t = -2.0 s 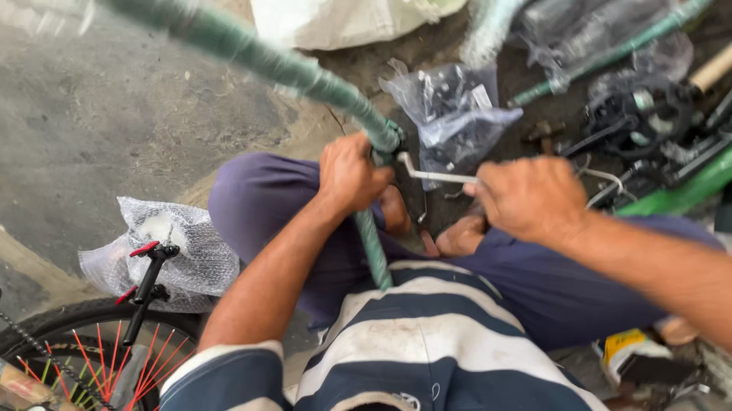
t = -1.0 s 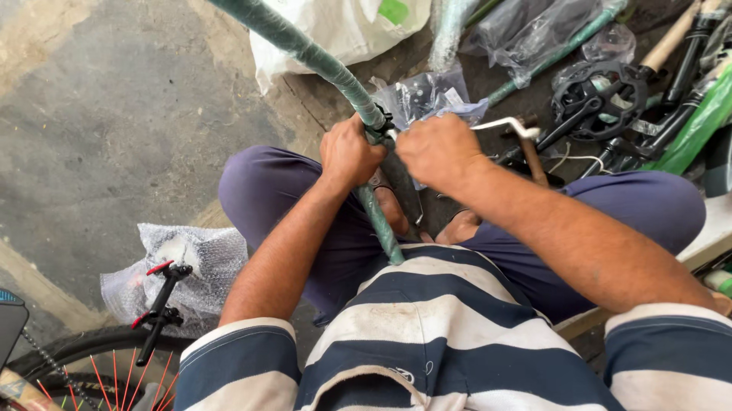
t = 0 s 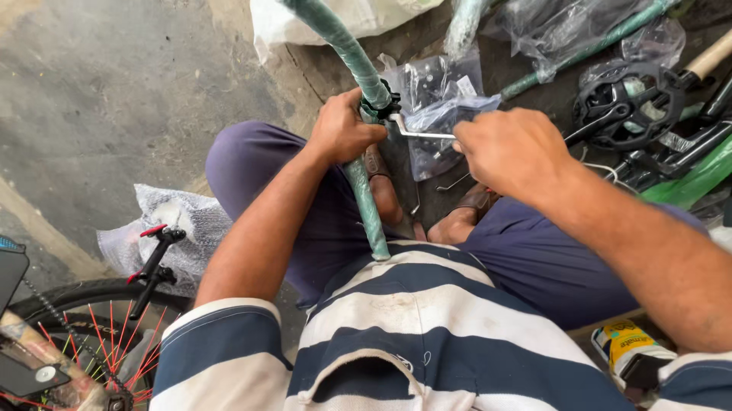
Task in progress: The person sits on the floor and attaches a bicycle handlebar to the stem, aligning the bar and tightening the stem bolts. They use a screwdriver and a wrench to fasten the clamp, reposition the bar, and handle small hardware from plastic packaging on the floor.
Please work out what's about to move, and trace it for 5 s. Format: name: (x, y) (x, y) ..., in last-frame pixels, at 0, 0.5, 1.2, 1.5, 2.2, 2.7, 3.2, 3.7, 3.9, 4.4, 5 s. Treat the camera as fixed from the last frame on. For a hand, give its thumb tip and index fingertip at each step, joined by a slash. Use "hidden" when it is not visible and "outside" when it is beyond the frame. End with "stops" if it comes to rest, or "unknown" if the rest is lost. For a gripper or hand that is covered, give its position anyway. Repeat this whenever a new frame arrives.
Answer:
plastic-wrapped teal handlebar with stem: (379, 103) (357, 115) (375, 107) (383, 118) (371, 133) (382, 117) (389, 125) (377, 141) (366, 112) (349, 95) (399, 56)
silver offset ring wrench: (467, 137) (445, 169) (457, 148) (464, 155) (440, 192) (434, 170) (467, 165) (436, 196) (418, 148) (444, 167) (453, 165)
left hand: (379, 132)/(378, 105) (359, 135)/(355, 126) (366, 127)/(367, 114) (371, 138)/(374, 119) (363, 154)/(363, 143) (375, 135)/(376, 116) (378, 147)/(379, 128) (371, 161)/(370, 147) (370, 133)/(363, 118) (365, 122)/(353, 108) (425, 83)/(423, 77)
right hand: (463, 150)/(473, 148) (441, 171)/(456, 168) (424, 149)/(442, 149) (430, 160)/(451, 160) (416, 184)/(438, 185) (397, 171)/(407, 165) (409, 177)/(434, 178) (400, 185)/(421, 188) (391, 150)/(412, 150) (421, 187)/(423, 180) (418, 155)/(409, 114)

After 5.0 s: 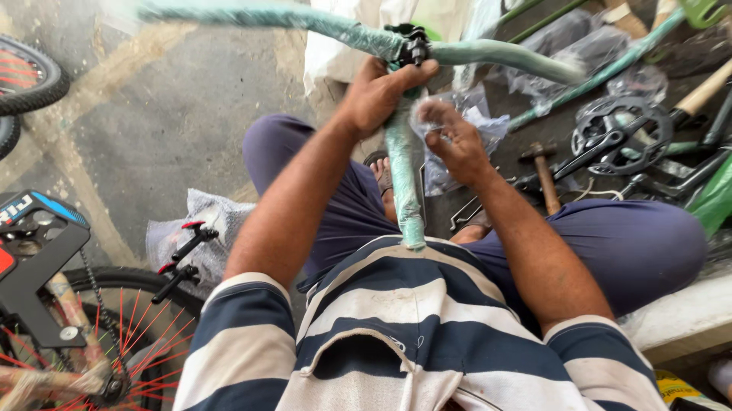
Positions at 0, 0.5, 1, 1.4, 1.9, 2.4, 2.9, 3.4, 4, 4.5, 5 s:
plastic-wrapped teal handlebar with stem: (408, 49) (533, 94) (504, 107) (436, 136) (445, 138) (430, 128) (390, 114) (517, 90) (474, 127) (477, 109) (481, 102)
left hand: (427, 68)/(428, 70) (488, 97)/(464, 109) (373, 121)/(372, 112) (370, 191)/(363, 181) (370, 182)/(374, 170) (366, 181)/(379, 154) (350, 179)/(339, 147) (413, 118)/(371, 58) (376, 153)/(361, 134) (402, 142)/(395, 132) (413, 136)/(415, 125)
right hand: (424, 135)/(419, 108) (569, 81)/(524, 71) (479, 105)/(477, 99) (421, 144)/(443, 126) (435, 132)/(447, 126) (434, 127)/(454, 119) (392, 124)/(419, 100) (515, 58)/(514, 57) (465, 88)/(474, 92) (463, 82)/(471, 91) (474, 71)/(485, 78)

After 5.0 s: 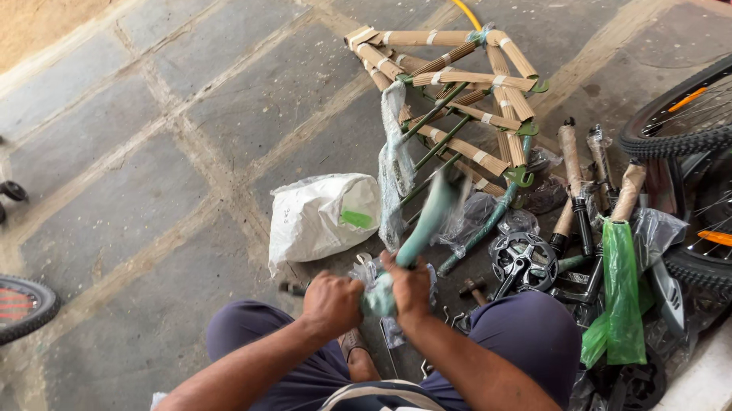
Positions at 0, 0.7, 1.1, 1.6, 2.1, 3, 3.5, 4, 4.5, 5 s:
plastic-wrapped teal handlebar with stem: (396, 274) (426, 251) (444, 243) (441, 252) (470, 242) (506, 247) (489, 241) (421, 291) (412, 274) (420, 263)
torn scrap of green wrapping: hidden hidden hidden hidden (403, 261) (418, 261) (353, 205) (351, 211) stops
left hand: (353, 310)/(352, 301) (387, 304)/(380, 266) (344, 281)/(332, 241) (369, 268)/(379, 244) (390, 282)/(393, 273) (410, 260)/(416, 269) (364, 217)/(343, 199) (366, 334)/(359, 315) (379, 310)/(373, 297) (389, 295)/(388, 285)
right hand: (383, 254)/(392, 257) (417, 236)/(425, 236) (442, 228)/(443, 226) (443, 228)/(441, 237) (476, 216)/(467, 216) (514, 222)/(518, 224) (487, 221)/(498, 217) (398, 274)/(411, 274) (397, 253)/(405, 259) (409, 244)/(418, 248)

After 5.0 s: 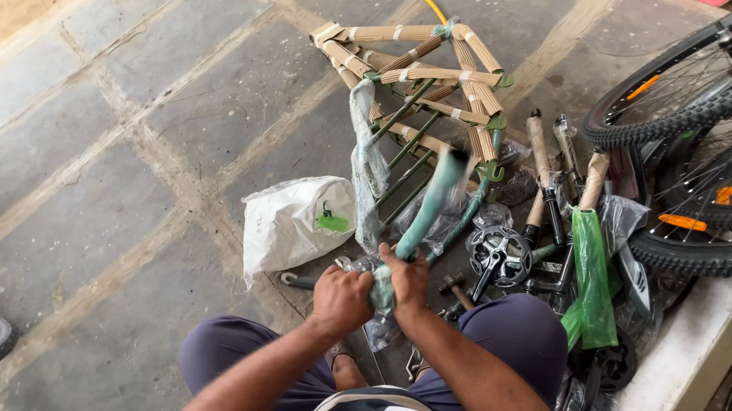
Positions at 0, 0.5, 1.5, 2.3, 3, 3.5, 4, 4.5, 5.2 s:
plastic-wrapped teal handlebar with stem: (396, 265) (398, 266) (417, 252) (404, 260) (409, 258) (407, 259) (408, 259) (429, 249) (423, 255)
left hand: (365, 299)/(364, 289) (387, 312)/(382, 277) (354, 289)/(364, 267) (358, 301)/(372, 296) (367, 290)/(369, 297) (367, 301)/(374, 276) (356, 289)/(361, 277) (347, 281)/(346, 271) (351, 274)/(353, 267)
right hand: (384, 246)/(393, 250) (384, 245)/(389, 244) (420, 230)/(423, 233) (408, 246)/(405, 246) (412, 241)/(407, 244) (418, 237)/(412, 246) (415, 235)/(411, 242) (428, 230)/(434, 234) (427, 234)/(435, 237)

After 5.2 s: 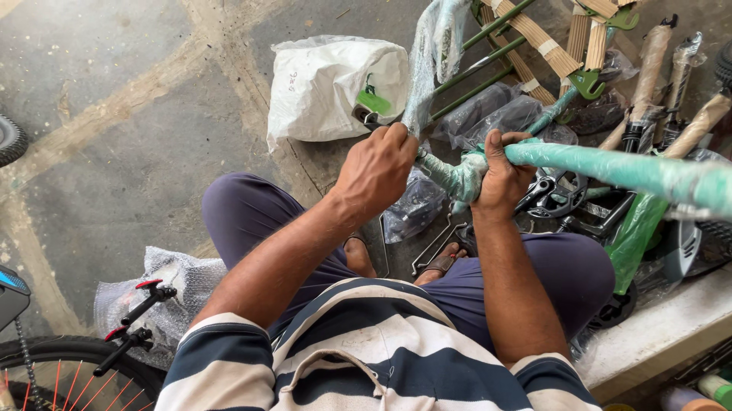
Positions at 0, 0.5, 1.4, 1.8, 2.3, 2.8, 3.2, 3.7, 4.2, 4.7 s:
plastic-wrapped teal handlebar with stem: (487, 158) (488, 156) (484, 157) (469, 161) (532, 160) (513, 152) (447, 133) (377, 103) (335, 127) (306, 159)
torn scrap of green wrapping: hidden (400, 142) (404, 130) (370, 94) (372, 88) (384, 94) stops
left hand: (398, 159)/(403, 151) (413, 144)/(419, 142) (411, 123)/(424, 128) (365, 78)/(369, 79) (383, 81)/(363, 60) (401, 94)/(418, 101) (390, 113)/(414, 118) (353, 149)/(342, 135) (363, 134)/(348, 132) (270, 118)/(290, 144)
right hand: (497, 134)/(505, 141) (505, 124)/(493, 123) (504, 130)/(498, 134) (467, 139)/(466, 145) (547, 130)/(545, 136) (517, 132)/(518, 134) (482, 147)/(482, 124) (410, 175)/(423, 175) (418, 182)/(410, 164) (610, 305)/(611, 305)

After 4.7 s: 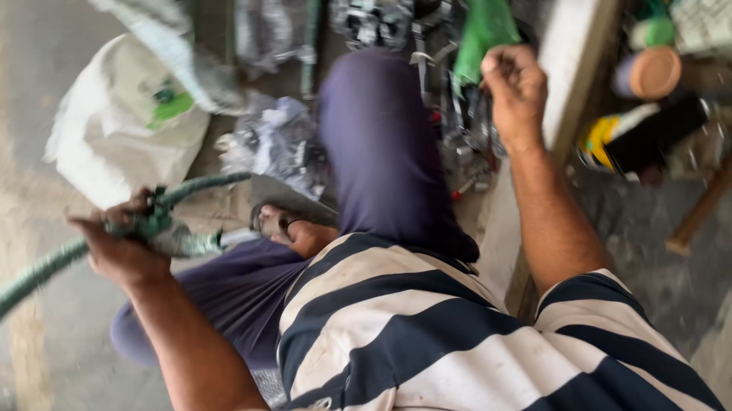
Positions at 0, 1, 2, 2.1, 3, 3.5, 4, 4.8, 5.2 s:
plastic-wrapped teal handlebar with stem: (151, 215) (191, 194) (206, 190) (205, 192) (206, 186) (211, 196) (209, 189) (210, 202) (208, 209)
small black clamp piece: hidden hidden (223, 180) (218, 186) (219, 192) (222, 201) (215, 195) (212, 195) (206, 198)
left hand: (67, 223)/(119, 220) (175, 175)/(178, 188) (215, 205)/(206, 200) (222, 207)/(209, 205) (212, 200)/(203, 195) (199, 209)/(199, 205) (227, 201)/(195, 194) (223, 204)/(197, 194) (216, 205)/(202, 198)
right hand: (486, 57)/(488, 55) (415, 133)/(413, 126) (231, 196)/(214, 177) (230, 197)/(211, 178) (213, 186)/(218, 176) (213, 185)/(222, 182) (218, 177)/(216, 171) (241, 207)/(216, 196) (237, 211)/(215, 203)

